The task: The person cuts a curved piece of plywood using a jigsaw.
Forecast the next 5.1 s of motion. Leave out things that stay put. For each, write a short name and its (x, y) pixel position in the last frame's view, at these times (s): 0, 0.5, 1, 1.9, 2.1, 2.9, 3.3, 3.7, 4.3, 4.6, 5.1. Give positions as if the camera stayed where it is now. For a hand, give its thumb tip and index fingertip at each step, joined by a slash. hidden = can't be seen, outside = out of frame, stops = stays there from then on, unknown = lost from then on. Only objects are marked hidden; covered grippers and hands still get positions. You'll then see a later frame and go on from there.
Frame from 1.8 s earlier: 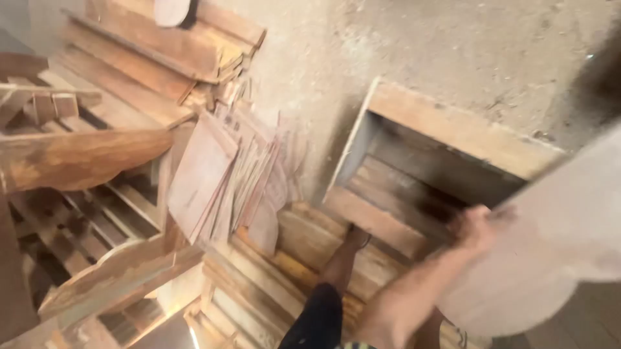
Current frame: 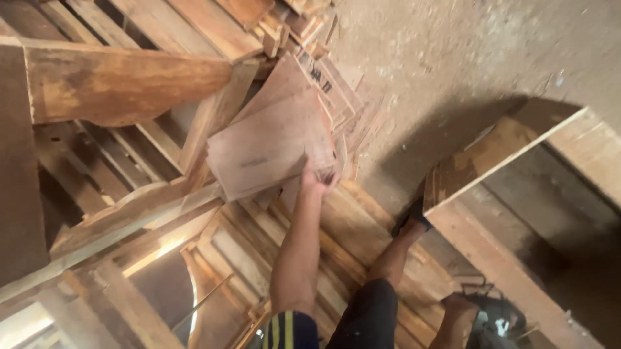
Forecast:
plywood sheet with dark streak: (270, 145) (288, 158) outside outside outside outside outside outside outside outside outside
left hand: (308, 154)/(320, 159) (330, 190)/(333, 190) outside outside/(617, 312) (584, 301)/(572, 293) outside outside outside outside outside outside

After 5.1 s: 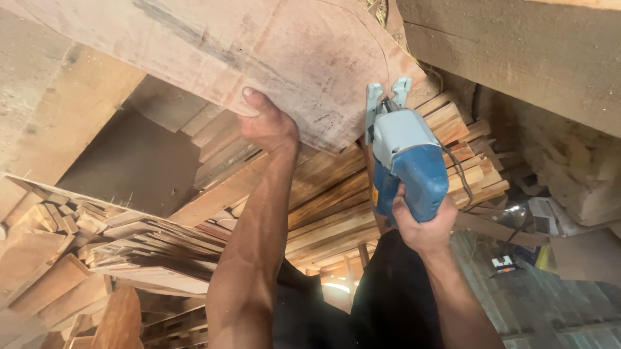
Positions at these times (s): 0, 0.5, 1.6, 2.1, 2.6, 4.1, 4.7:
blue and grey jigsaw: (408, 155) (408, 145) (400, 104) (394, 82) (385, 73) (378, 121) (377, 138)
plywood sheet with dark streak: (238, 47) (233, 47) (235, 42) (235, 44) (238, 49) (287, 31) (286, 35)
left hand: (247, 88)/(247, 85) (248, 88)/(251, 87) (246, 90)/(252, 95) (246, 92)/(250, 95) (243, 94)/(244, 95) (237, 62)/(237, 88) (238, 66)/(235, 90)
right hand: (399, 197)/(404, 184) (404, 190)/(407, 177) (411, 160)/(414, 147) (422, 153)/(422, 126) (423, 142)/(425, 120) (387, 173)/(394, 160) (376, 190)/(379, 180)

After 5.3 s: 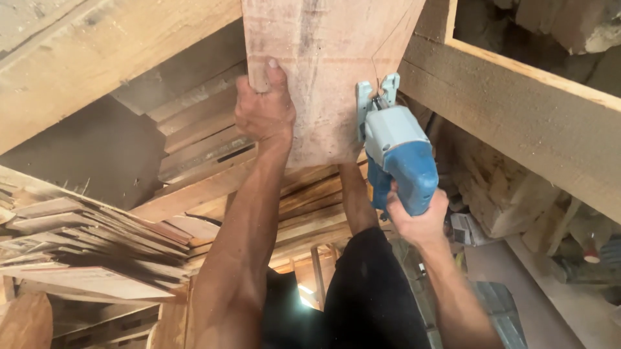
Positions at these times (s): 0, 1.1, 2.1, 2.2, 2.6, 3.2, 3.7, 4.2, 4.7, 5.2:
blue and grey jigsaw: (398, 150) (399, 116) (400, 124) (399, 120) (398, 115) (385, 129) (381, 109) (397, 88) (414, 71) (432, 56)
plywood sheet with dark streak: (325, 48) (323, 41) (327, 37) (328, 40) (325, 36) (326, 29) (319, 0) outside stops
left hand: (276, 62)/(259, 83) (276, 62)/(262, 88) (275, 64)/(258, 88) (276, 64)/(258, 88) (274, 60)/(260, 86) (275, 66)/(262, 85) (271, 68)/(259, 83) (271, 73)/(260, 84) stops
right hand: (392, 195)/(395, 184) (405, 173)/(409, 155) (407, 182)/(411, 170) (410, 177)/(411, 163) (406, 176)/(407, 161) (372, 168)/(377, 159) (368, 153)/(378, 136) (380, 132)/(393, 118) (398, 119)/(409, 101) (419, 107)/(429, 89)

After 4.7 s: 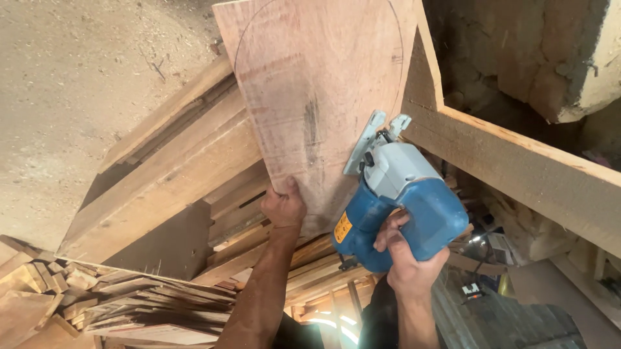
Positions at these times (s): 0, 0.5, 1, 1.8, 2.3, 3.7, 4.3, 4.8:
blue and grey jigsaw: (400, 194) (412, 183) (420, 173) (430, 155) (433, 140) (395, 274) (402, 254) (414, 250)
plywood sheet with dark streak: (322, 107) (323, 107) (328, 107) (331, 111) (335, 109) (318, 198) (332, 192) (332, 191)
left hand: (293, 177)/(284, 183) (293, 177)/(285, 183) (292, 176)/(283, 182) (293, 177)/(285, 184) (294, 176)/(285, 183) (281, 221)/(243, 213) (327, 211)/(255, 202) (327, 210)/(256, 202)
right hand: (393, 231)/(399, 219) (408, 222)/(413, 208) (417, 210)/(421, 198) (435, 193)/(438, 176) (438, 176)/(442, 158) (385, 292)/(394, 285) (390, 280)/(398, 274) (402, 276)/(411, 269)

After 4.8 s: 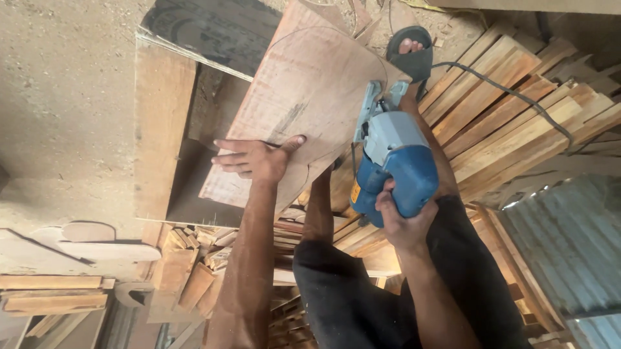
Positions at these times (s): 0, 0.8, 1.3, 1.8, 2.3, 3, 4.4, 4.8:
blue and grey jigsaw: (393, 158) (402, 140) (407, 136) (404, 118) (401, 109) (378, 101) (340, 86) (330, 83)
plywood sheet with dark streak: (299, 114) (291, 117) (288, 122) (288, 122) (286, 126) (277, 130) (263, 151) (259, 156)
right hand: (383, 192)/(390, 182) (398, 181)/(400, 174) (408, 184)/(410, 175) (414, 173)/(417, 166) (424, 168)/(427, 155) (407, 159)/(408, 144) (389, 146)/(389, 126) (387, 142)/(379, 113)

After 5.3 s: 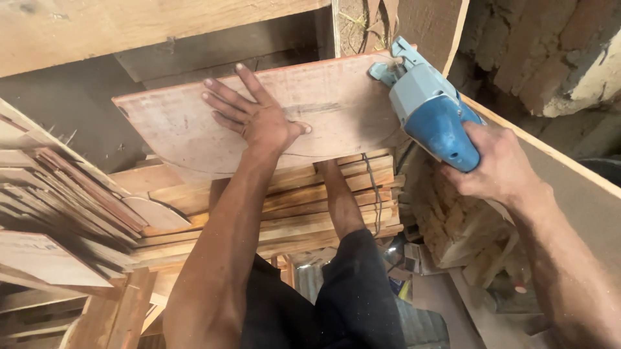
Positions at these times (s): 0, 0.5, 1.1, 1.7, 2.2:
blue and grey jigsaw: (430, 107) (430, 101) (420, 97) (411, 95) (469, 215)
plywood sheet with dark streak: (267, 116) (255, 121) (245, 127) (241, 127) (287, 125)
left hand: (311, 123)/(230, 69) (310, 124)/(230, 69) (307, 130)/(231, 72) (307, 131)/(230, 71) (316, 138)/(239, 77)
right hand: (449, 170)/(454, 143) (462, 158)/(464, 131) (457, 152)/(454, 125) (445, 150)/(440, 122) (462, 254)/(468, 241)

